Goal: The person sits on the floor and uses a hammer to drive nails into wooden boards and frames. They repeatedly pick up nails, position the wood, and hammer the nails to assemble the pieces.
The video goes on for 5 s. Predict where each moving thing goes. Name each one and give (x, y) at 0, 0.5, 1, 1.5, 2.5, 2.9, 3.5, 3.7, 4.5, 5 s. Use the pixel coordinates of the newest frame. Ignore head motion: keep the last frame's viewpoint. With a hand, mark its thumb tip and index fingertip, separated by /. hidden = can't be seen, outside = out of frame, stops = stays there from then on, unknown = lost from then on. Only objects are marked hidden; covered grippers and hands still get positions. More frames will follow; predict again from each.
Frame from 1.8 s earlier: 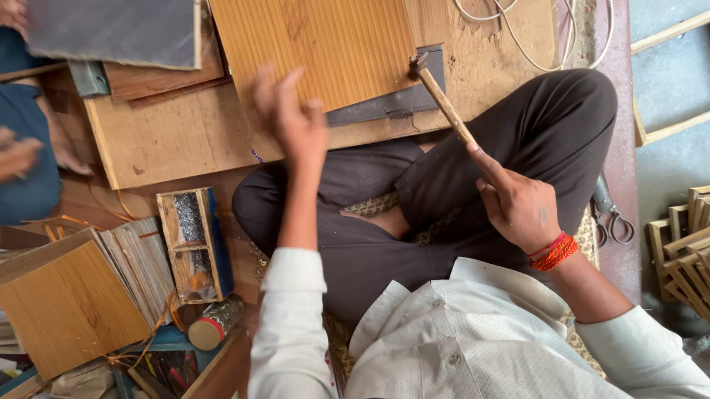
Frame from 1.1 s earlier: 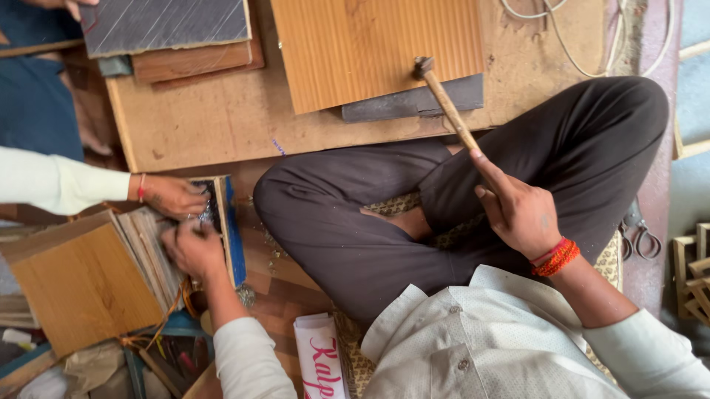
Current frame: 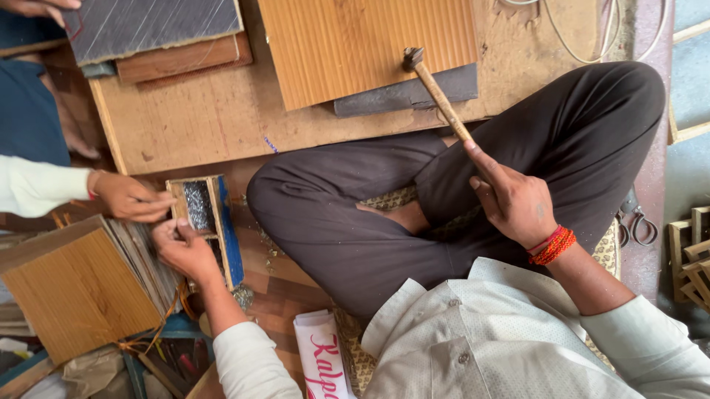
wooden-handled hammer: (453, 122) (456, 125) (438, 127) (452, 115) (447, 137) (555, 117) (537, 111) (527, 117) (514, 122) (513, 123)
orange wood-grain panel on frame: (368, 42) (368, 42) (369, 53) (370, 46) (373, 42) (372, 17) (341, 18) (339, 21) (345, 44) (345, 44)
left hand: (185, 223)/(182, 226) (320, 99)/(316, 95) (378, 76)/(368, 78) (363, 80)/(357, 48) (365, 83)/(352, 42) (297, 73)/(266, 48) (282, 68)/(263, 49) (266, 44)/(254, 30) (209, 218)/(207, 212) (200, 210)/(195, 214)
right hand: (475, 185)/(470, 141) (475, 184)/(471, 140) (471, 183)/(462, 143) (478, 179)/(476, 145) (474, 188)/(468, 150) (543, 185)/(569, 145) (531, 182)/(557, 144) (526, 183)/(550, 145) (517, 185)/(538, 148) (517, 188)/(537, 150)

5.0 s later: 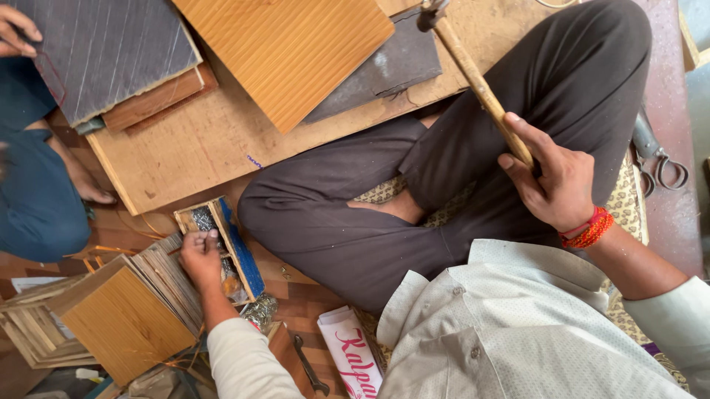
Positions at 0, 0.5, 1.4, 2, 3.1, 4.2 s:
wooden-handled hammer: (483, 91) (476, 94) (412, 88) (406, 96) (416, 119) (496, 204)
orange wood-grain panel on frame: (285, 42) (285, 42) (306, 53) (308, 56) (291, 45) outside
left hand: (212, 231)/(208, 236) (261, 130)/(256, 121) (341, 65)/(333, 67) (337, 80)/(302, 37) (337, 79)/(298, 37) (85, 100)/(94, 95)
right hand: (501, 159)/(513, 115) (502, 159)/(507, 117) (452, 149)/(438, 109) (452, 149)/(435, 120) (455, 174)/(449, 146) (557, 142)/(568, 63)

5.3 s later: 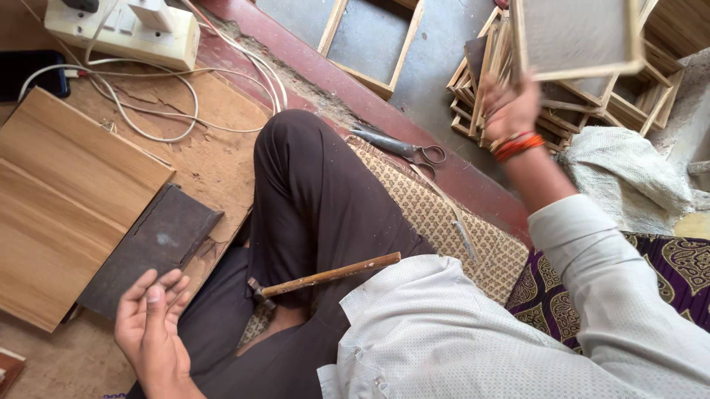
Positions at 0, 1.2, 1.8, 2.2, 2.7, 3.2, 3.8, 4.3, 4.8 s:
orange wood-grain panel on frame: (577, 28) (540, 26) (540, 26) hidden hidden hidden hidden hidden hidden
thin rectangular wooden frame: (372, 35) (375, 31) outside (203, 91) (172, 195) (159, 239) (221, 226) (193, 280) (167, 304)
left hand: (154, 288)/(153, 275) (113, 380)/(108, 379) (125, 332)/(112, 327) (66, 349)/(69, 289) outside/(56, 382) outside/(48, 395) outside/(40, 389) outside outside
right hand: (531, 65)/(500, 68) (385, 92)/(383, 72) outside outside (287, 110)/(262, 106) (290, 145)/(261, 142) (311, 143)/(301, 131) (213, 153)/(185, 145) (212, 193)/(179, 175)

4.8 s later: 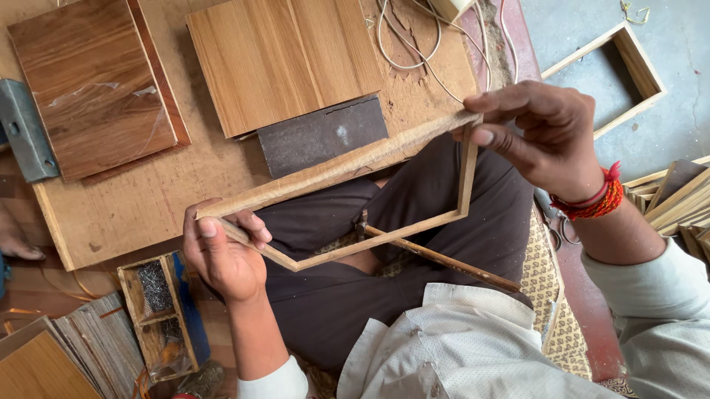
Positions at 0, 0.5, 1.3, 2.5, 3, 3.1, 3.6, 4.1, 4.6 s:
thin rectangular wooden frame: (355, 188) (339, 182) (296, 92) (258, 117) (258, 117) (258, 117) (258, 117) (258, 117) (290, 101)
orange wood-grain panel: (42, 369) (42, 369) (42, 369) outside outside outside (18, 325) (257, 153) (273, 94)
left hand: (198, 224)/(227, 210) (187, 211)/(207, 211) (245, 165)/(245, 160) outside outside outside (97, 362)/(88, 360) (136, 144)/(147, 137) (248, 183)/(222, 157)
right hand: (478, 134)/(474, 104) (469, 163)/(507, 132) (392, 116)/(390, 104) unknown

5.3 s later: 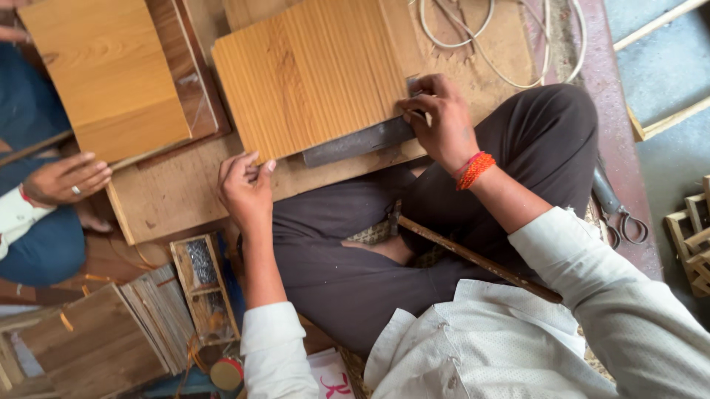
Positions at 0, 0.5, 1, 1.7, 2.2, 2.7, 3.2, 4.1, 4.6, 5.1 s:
wooden-handled hammer: (477, 258) (477, 258) (477, 258) (448, 249) (479, 148) (454, 155) (485, 151) (450, 153) (387, 168) (383, 156)
orange wood-grain panel: (308, 75) (304, 79) (301, 90) (311, 95) (311, 100) (308, 103) (311, 110) (315, 114) (346, 96) (339, 105)
left hand: (271, 164)/(256, 154) (221, 206)/(206, 199) (212, 272)/(209, 268) (325, 149)/(326, 140) (396, 114)/(388, 110) (394, 113)/(389, 109) (377, 118)/(381, 84) (272, 166)/(259, 153) (311, 145)/(305, 138) (294, 163)/(276, 151)
right hand: (408, 117)/(400, 105) (408, 116)/(402, 110) (406, 119)/(402, 111) (483, 281)/(454, 234) (499, 200)/(499, 169) (481, 202)/(473, 172) (484, 191)/(486, 167) (477, 200)/(459, 163) (418, 208)/(399, 178) (412, 195)/(393, 167)

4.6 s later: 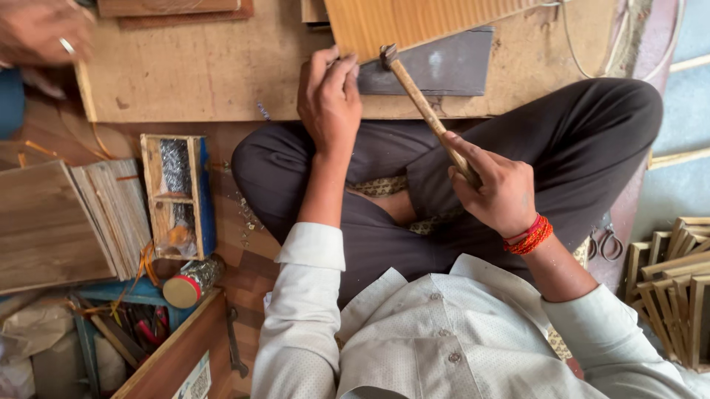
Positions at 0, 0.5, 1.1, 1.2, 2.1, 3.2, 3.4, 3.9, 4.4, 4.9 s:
wooden-handled hammer: (433, 120) (431, 105) (430, 100) (429, 96) (433, 110) (428, 107) (429, 99) (429, 95) (425, 85) (417, 102)
orange wood-grain panel: (422, 20) (416, 26) (416, 26) (416, 26) (416, 26) (390, 37) (395, 34) (424, 17) (413, 23) (413, 28)
left hand: (354, 67)/(351, 57) (334, 81)/(320, 58) (188, 192)/(177, 186) (186, 190)/(179, 184) (184, 190)/(179, 187) (366, 52)/(359, 51) (370, 55)/(360, 54) (360, 56)/(358, 52) (351, 58)/(335, 32) (350, 59)/(325, 37)
right hand: (454, 171)/(450, 132) (453, 156)/(448, 119) (450, 151)/(452, 120) (450, 151)/(451, 120) (451, 159)/(450, 123) (451, 165)/(445, 122) (455, 159)/(450, 119) (461, 155)/(458, 123) (462, 152)/(455, 121) (457, 156)/(446, 130)

